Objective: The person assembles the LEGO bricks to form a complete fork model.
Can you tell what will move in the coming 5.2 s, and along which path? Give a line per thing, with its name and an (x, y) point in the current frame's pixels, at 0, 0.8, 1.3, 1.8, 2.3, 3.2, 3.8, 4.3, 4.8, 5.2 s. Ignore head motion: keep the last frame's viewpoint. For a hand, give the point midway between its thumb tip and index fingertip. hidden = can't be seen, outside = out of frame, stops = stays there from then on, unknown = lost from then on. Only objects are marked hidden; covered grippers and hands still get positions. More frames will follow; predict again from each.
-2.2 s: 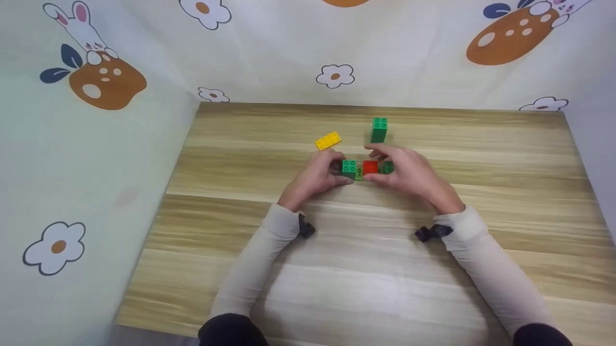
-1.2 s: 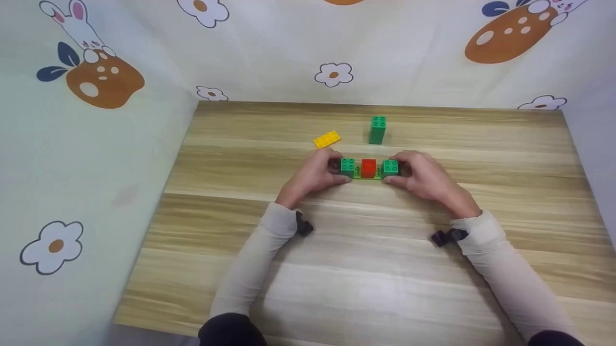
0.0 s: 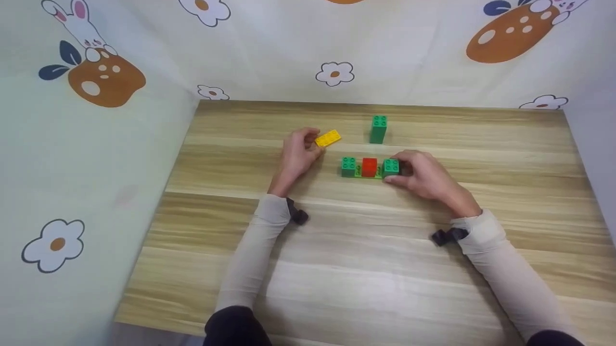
green and red three-prong LEGO assembly: (370, 169) (369, 169) (375, 161) (376, 156) (375, 155) (366, 162) stops
flat yellow LEGO plate: (328, 138) (336, 144) (343, 156) (361, 170) (364, 171) stops
left hand: (318, 143) (326, 149) (336, 160) (349, 172) (348, 167) (338, 170) stops
right hand: (381, 176) (382, 176) (390, 168) (392, 164) (391, 164) (383, 169) (382, 171) stops

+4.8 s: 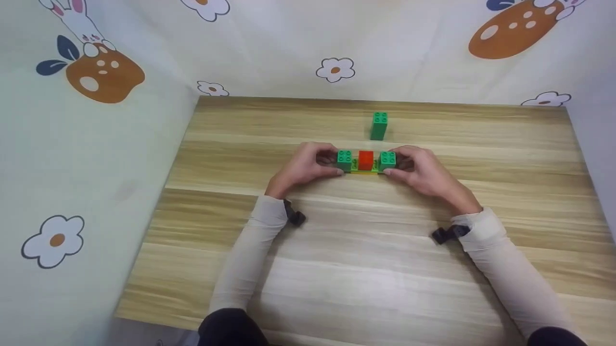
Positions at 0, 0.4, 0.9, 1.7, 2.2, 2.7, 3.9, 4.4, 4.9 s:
green and red three-prong LEGO assembly: (366, 162) (365, 163) (366, 163) (366, 163) (365, 163) (365, 163) (362, 142) (379, 136) (378, 136)
flat yellow LEGO plate: (364, 173) (364, 173) (364, 173) (364, 173) (364, 173) (363, 174) (360, 155) (377, 148) (377, 149)
tall green LEGO brick column: (379, 126) (379, 126) (379, 126) (379, 126) (379, 126) (378, 126) (382, 154) (371, 158) (372, 158)
left hand: (339, 170) (338, 170) (339, 171) (339, 171) (339, 171) (340, 166) (334, 146) (350, 139) (350, 139)
right hand: (380, 169) (380, 171) (380, 172) (392, 157) (384, 129) (380, 128) (388, 147) (375, 157) (382, 149)

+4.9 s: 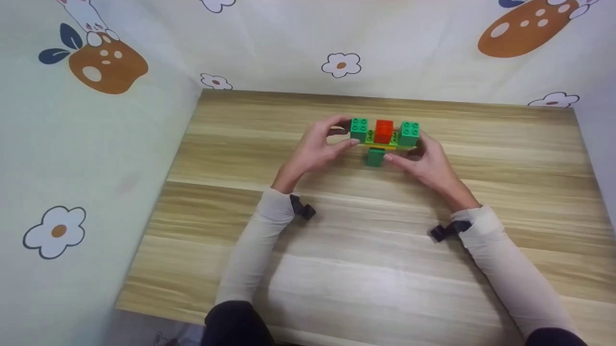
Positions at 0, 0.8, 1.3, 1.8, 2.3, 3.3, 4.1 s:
tall green LEGO brick column: (376, 156) (376, 157) (376, 157) (376, 157) (376, 157) (378, 166) (375, 174)
right hand: (387, 147) (395, 146) (394, 147) (394, 147) (394, 148) (405, 137) (399, 148)

